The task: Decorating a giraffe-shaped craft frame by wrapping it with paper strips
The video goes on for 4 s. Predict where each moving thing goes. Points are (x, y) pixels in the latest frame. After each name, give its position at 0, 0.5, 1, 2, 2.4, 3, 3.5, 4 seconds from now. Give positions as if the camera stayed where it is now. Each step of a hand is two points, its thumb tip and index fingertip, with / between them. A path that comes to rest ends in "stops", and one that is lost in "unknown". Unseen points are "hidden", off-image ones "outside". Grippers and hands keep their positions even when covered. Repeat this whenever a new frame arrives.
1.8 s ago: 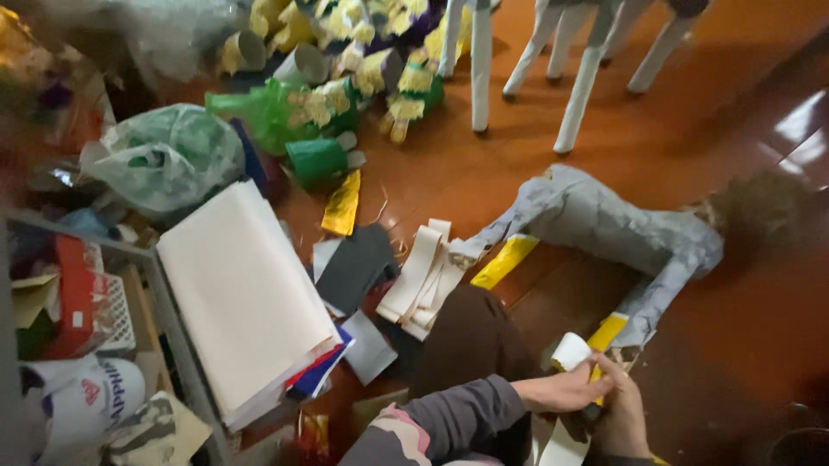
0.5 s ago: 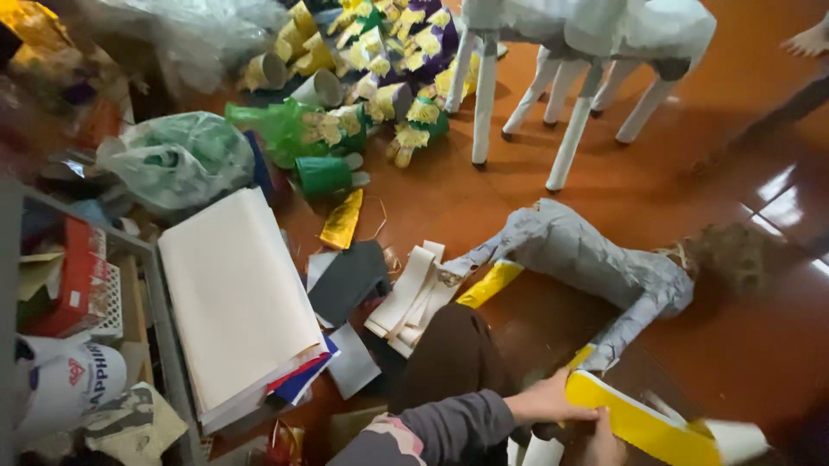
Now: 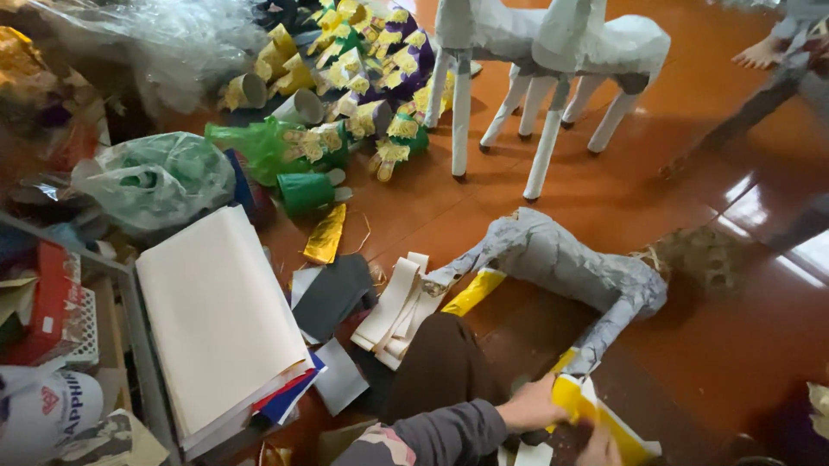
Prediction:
yellow paper strip with white backing: (598, 414) (542, 369) (721, 340) (666, 424) (592, 365) (640, 295) (636, 381) (613, 373)
left hand: (568, 416)/(564, 386) (584, 420)/(559, 366) (663, 385)/(678, 340) (581, 397)/(570, 354) (585, 388)/(572, 349) (648, 334)/(656, 315) (614, 369)/(589, 344) (600, 375)/(593, 346)
right hand: (572, 415)/(574, 423) (563, 372)/(556, 384) (591, 350)/(635, 359) (606, 401)/(608, 392) (573, 345)/(571, 355) (579, 358)/(615, 352) (620, 365)/(611, 379) (596, 342)/(583, 349)

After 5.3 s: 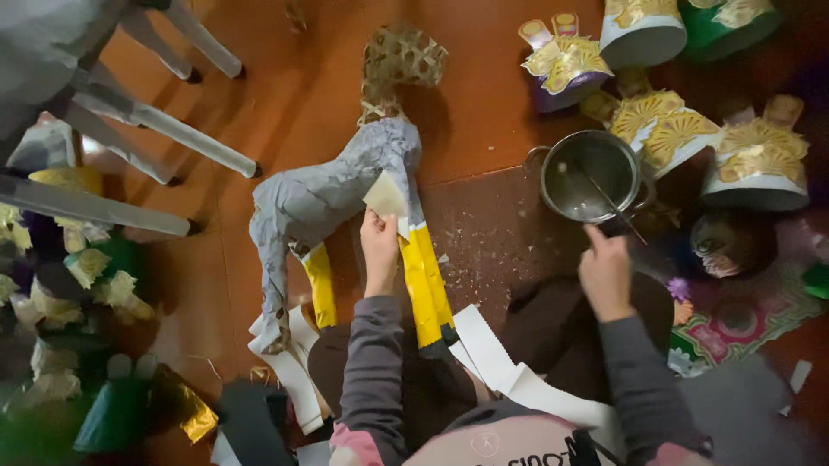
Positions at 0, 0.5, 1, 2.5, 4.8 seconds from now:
yellow paper strip with white backing: (387, 198) (388, 201) (396, 204) (422, 201) (409, 212)
thin dark glue stick: (579, 214) (546, 219) (392, 222) hidden hidden
left hand: (392, 213)/(375, 195) (385, 205)/(379, 191) (385, 216)/(372, 182) (378, 187)/(399, 181) (388, 197)/(416, 200)
right hand: (589, 251)/(585, 225) (544, 248)/(539, 238) (444, 248)/(426, 234) (453, 199)/(440, 212) unknown

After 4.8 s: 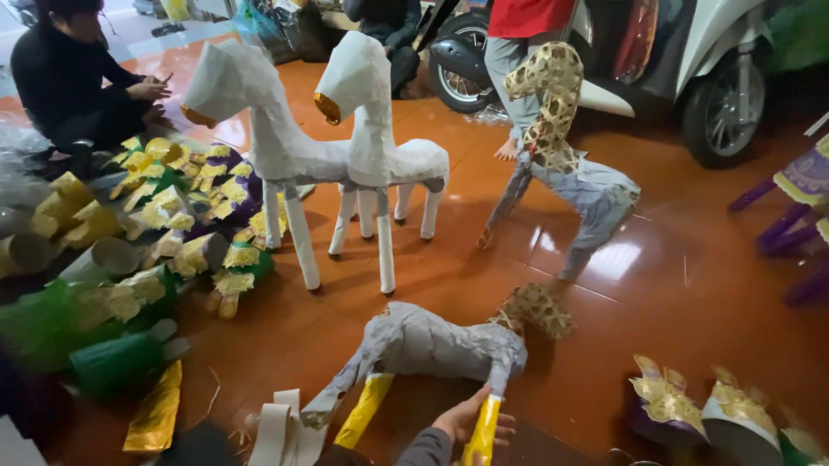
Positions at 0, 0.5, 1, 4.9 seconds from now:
paper-covered giraffe frame with yellow legs: (447, 349) (448, 346) (442, 341) (536, 362)
yellow paper strip with white backing: (490, 409) (490, 402) (480, 445) (480, 445)
left hand: (492, 382)/(509, 403) (506, 405)/(495, 397) (499, 404)/(501, 364) (415, 446)/(418, 441)

